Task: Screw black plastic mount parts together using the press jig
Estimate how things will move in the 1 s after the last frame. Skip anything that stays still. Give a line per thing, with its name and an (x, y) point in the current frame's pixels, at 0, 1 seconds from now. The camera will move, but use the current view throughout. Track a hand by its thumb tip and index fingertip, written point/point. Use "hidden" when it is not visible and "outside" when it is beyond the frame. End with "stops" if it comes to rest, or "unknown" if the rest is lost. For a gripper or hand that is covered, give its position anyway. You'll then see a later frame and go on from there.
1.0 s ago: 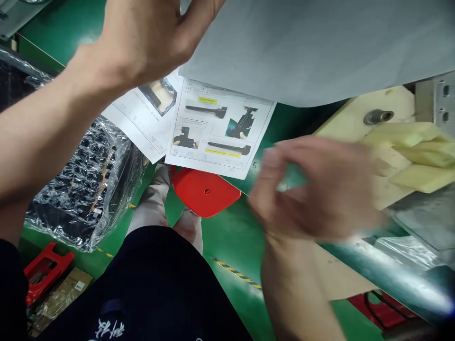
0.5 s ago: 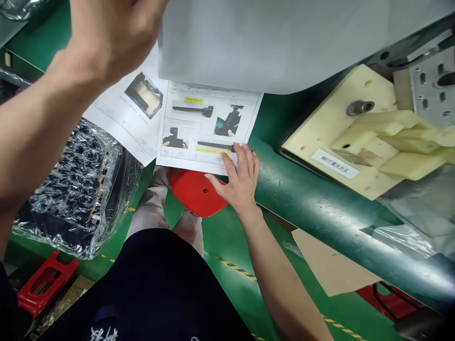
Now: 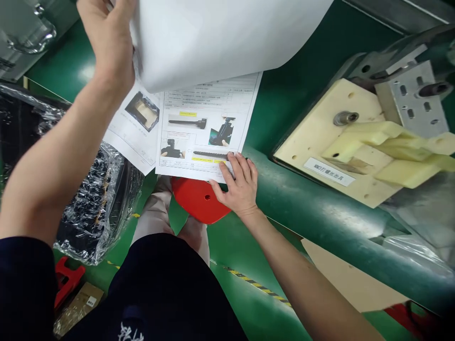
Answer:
stapled paper instruction sheets: (206, 99) (200, 106)
left hand: outside/(129, 8) (148, 38)/(143, 39)

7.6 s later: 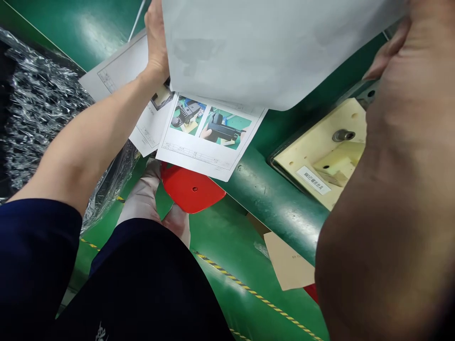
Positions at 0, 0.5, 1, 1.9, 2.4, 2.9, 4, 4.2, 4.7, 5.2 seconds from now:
stapled paper instruction sheets: hidden (219, 94) (217, 90) (214, 101) hidden hidden (223, 103) (218, 100) (226, 95) (226, 95)

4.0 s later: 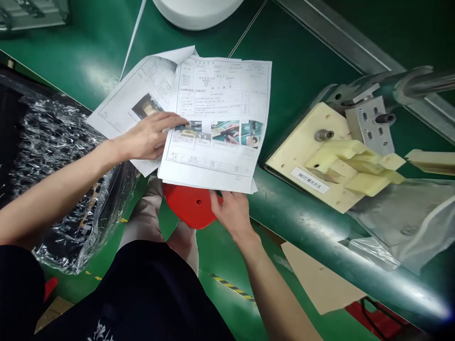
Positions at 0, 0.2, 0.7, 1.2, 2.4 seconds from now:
left hand: (175, 145)/(184, 134) (166, 144)/(175, 140) (160, 149)/(173, 149) (164, 165)/(179, 164) (172, 166)/(186, 166)
right hand: (212, 187)/(210, 173) (215, 195)/(213, 184) (231, 192)/(237, 182) (230, 182)/(238, 171) (238, 189)/(248, 176)

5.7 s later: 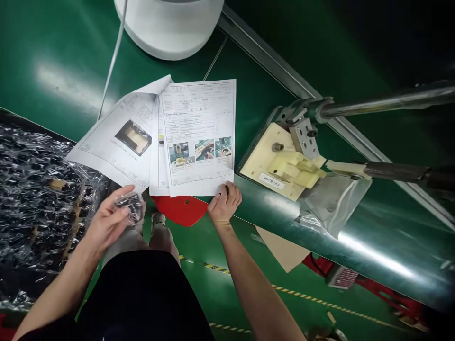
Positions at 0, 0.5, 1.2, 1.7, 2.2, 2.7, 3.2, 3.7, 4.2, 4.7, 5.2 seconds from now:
black plastic part in clear wrap: (129, 207) (175, 204) (177, 195) (178, 197) (186, 199) (187, 204) (193, 214) (195, 220) (187, 220) (177, 205) (173, 201)
left hand: (130, 206)/(131, 185) (177, 205)/(173, 185) (180, 202)/(172, 183) (180, 205)/(175, 192) (193, 206)/(182, 193) (193, 209)/(184, 189) (190, 211)/(201, 207) (189, 216)/(201, 196) (191, 220)/(194, 205) (172, 180)/(194, 199) (169, 177)/(194, 198)

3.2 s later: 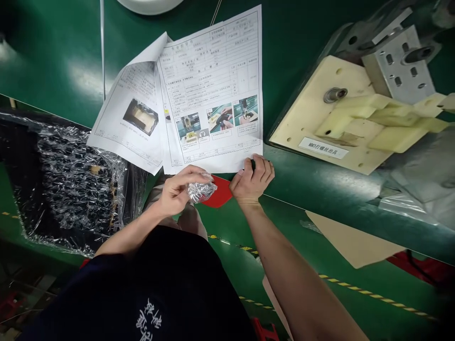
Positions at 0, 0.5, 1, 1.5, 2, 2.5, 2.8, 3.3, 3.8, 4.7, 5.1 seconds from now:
black plastic part in clear wrap: (201, 189) (204, 196) (197, 197) (187, 183) (184, 179) (183, 179) (186, 182) (199, 173) (197, 173) (192, 181) (194, 181)
left hand: (198, 187)/(209, 182) (198, 192)/(209, 171) (199, 196)/(207, 183) (181, 158)/(207, 176) (178, 156)/(207, 175) (179, 156)/(203, 175) (182, 156)/(206, 179) (204, 183)/(201, 161) (210, 187)/(196, 154) (206, 192)/(197, 174) (208, 191)/(196, 175)

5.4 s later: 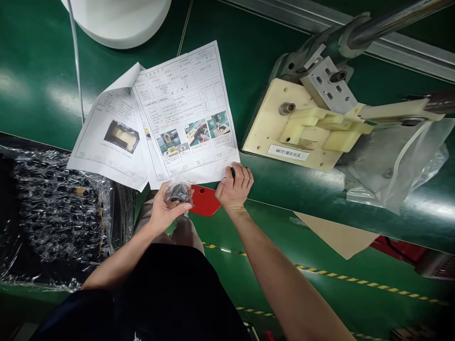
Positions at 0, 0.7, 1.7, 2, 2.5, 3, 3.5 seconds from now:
black plastic part in clear wrap: (178, 193) (186, 199) (165, 208) (153, 201) (115, 198) hidden hidden
left hand: (191, 203)/(182, 186) (197, 207)/(190, 195) (167, 214)/(163, 225) (147, 203)/(154, 206) (114, 209)/(124, 207) (155, 220)/(161, 217) (149, 240)/(151, 231)

